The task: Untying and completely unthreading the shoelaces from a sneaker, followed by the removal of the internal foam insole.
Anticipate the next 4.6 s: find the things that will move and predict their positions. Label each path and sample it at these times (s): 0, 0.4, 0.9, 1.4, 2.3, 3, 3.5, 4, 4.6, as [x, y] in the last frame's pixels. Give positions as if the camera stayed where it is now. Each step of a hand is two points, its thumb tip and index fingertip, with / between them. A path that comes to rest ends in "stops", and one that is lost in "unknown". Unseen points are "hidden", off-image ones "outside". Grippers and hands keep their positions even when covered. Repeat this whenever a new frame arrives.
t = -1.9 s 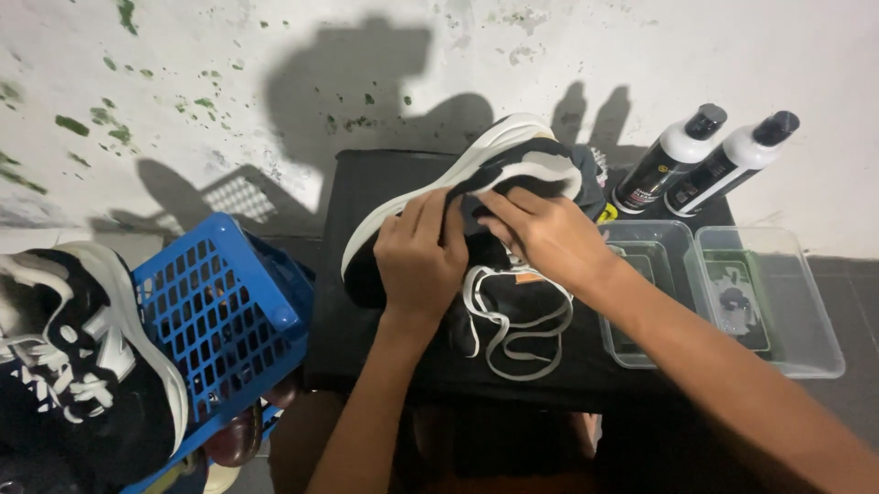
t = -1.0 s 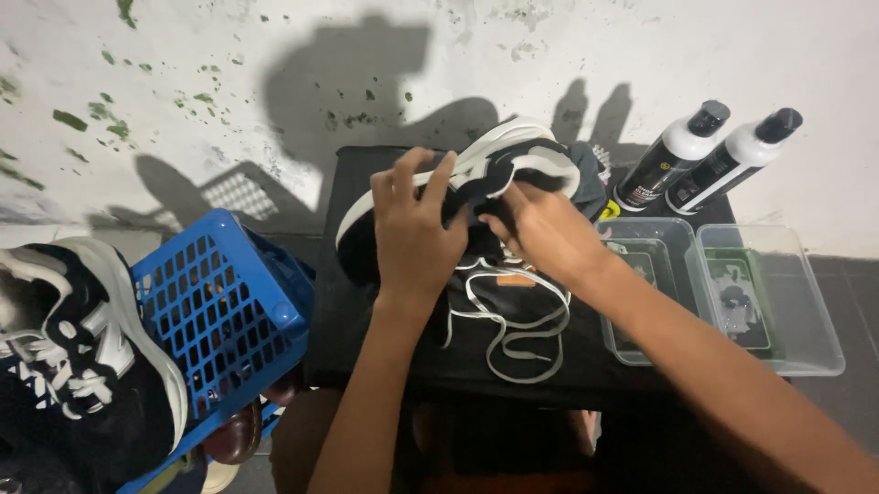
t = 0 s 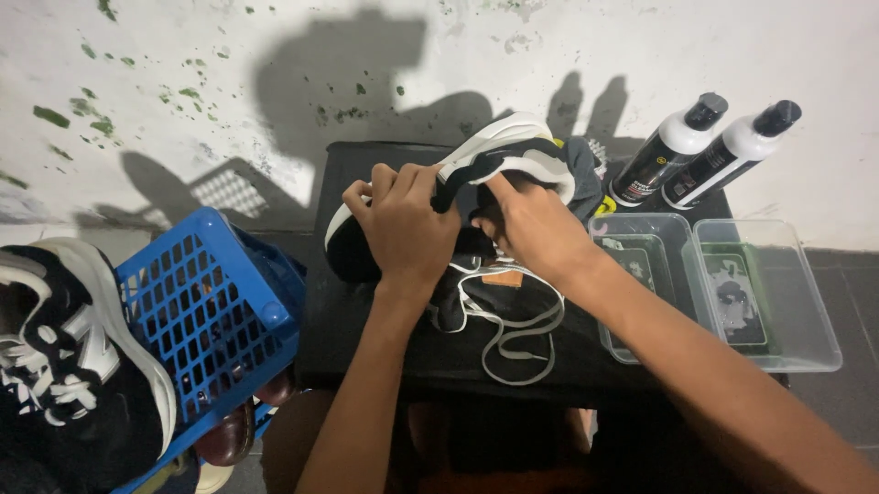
right hand: [485, 225]/[485, 182] [489, 219]/[486, 178] [486, 218]/[480, 205] [477, 219]/[476, 209] [475, 219]/[476, 212] [477, 218]/[481, 211] [475, 219]/[480, 214] [477, 220]/[482, 205] [481, 222]/[491, 222]

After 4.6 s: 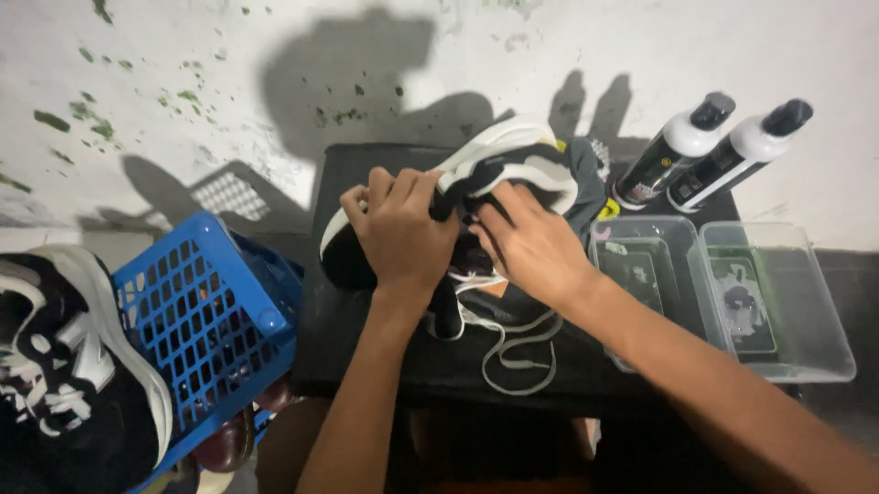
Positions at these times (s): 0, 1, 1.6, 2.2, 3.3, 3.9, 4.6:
left hand: [455, 183]/[437, 185] [460, 182]/[438, 183] [463, 185]/[441, 180] [475, 184]/[442, 173] [480, 186]/[447, 178] [471, 185]/[446, 177] [472, 186]/[444, 178]
right hand: [476, 222]/[486, 221] [477, 222]/[485, 217] [478, 224]/[484, 213] [477, 222]/[483, 214] [481, 223]/[486, 209] stops

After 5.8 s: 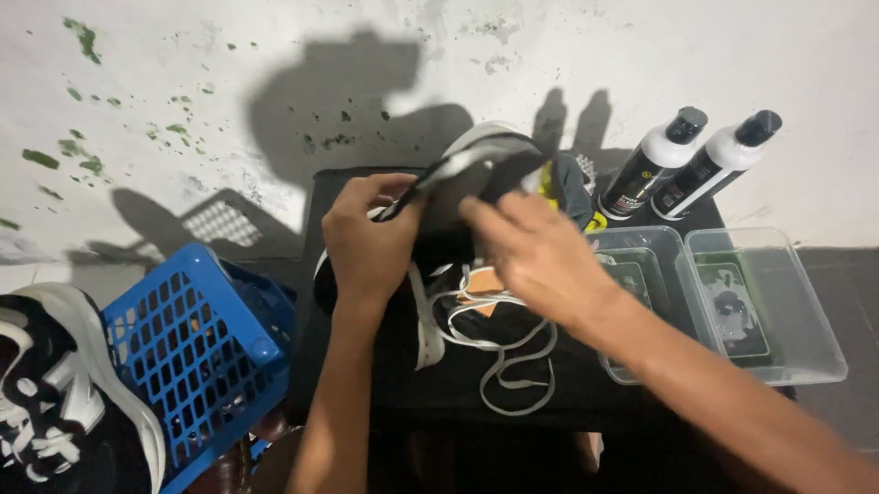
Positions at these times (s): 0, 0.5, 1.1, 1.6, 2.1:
black and white sneaker: [419, 226] [390, 235] stops
black foam insole: [501, 181] [528, 148] [525, 148] [526, 154] [576, 119]
wooden shoe brush: [483, 285] [483, 285] [497, 252] [506, 256] [384, 132]
white shoelace: [499, 336] [499, 336] [516, 324] [523, 328] [433, 235]
left hand: [425, 194]/[413, 182] [345, 200]/[334, 190] [513, 274]/[501, 237] [509, 299]/[486, 242] [403, 169]/[324, 106]
right hand: [496, 229]/[485, 228] [558, 173]/[572, 172] [579, 195]/[571, 180] [578, 186]/[567, 172] [639, 174]/[619, 163]

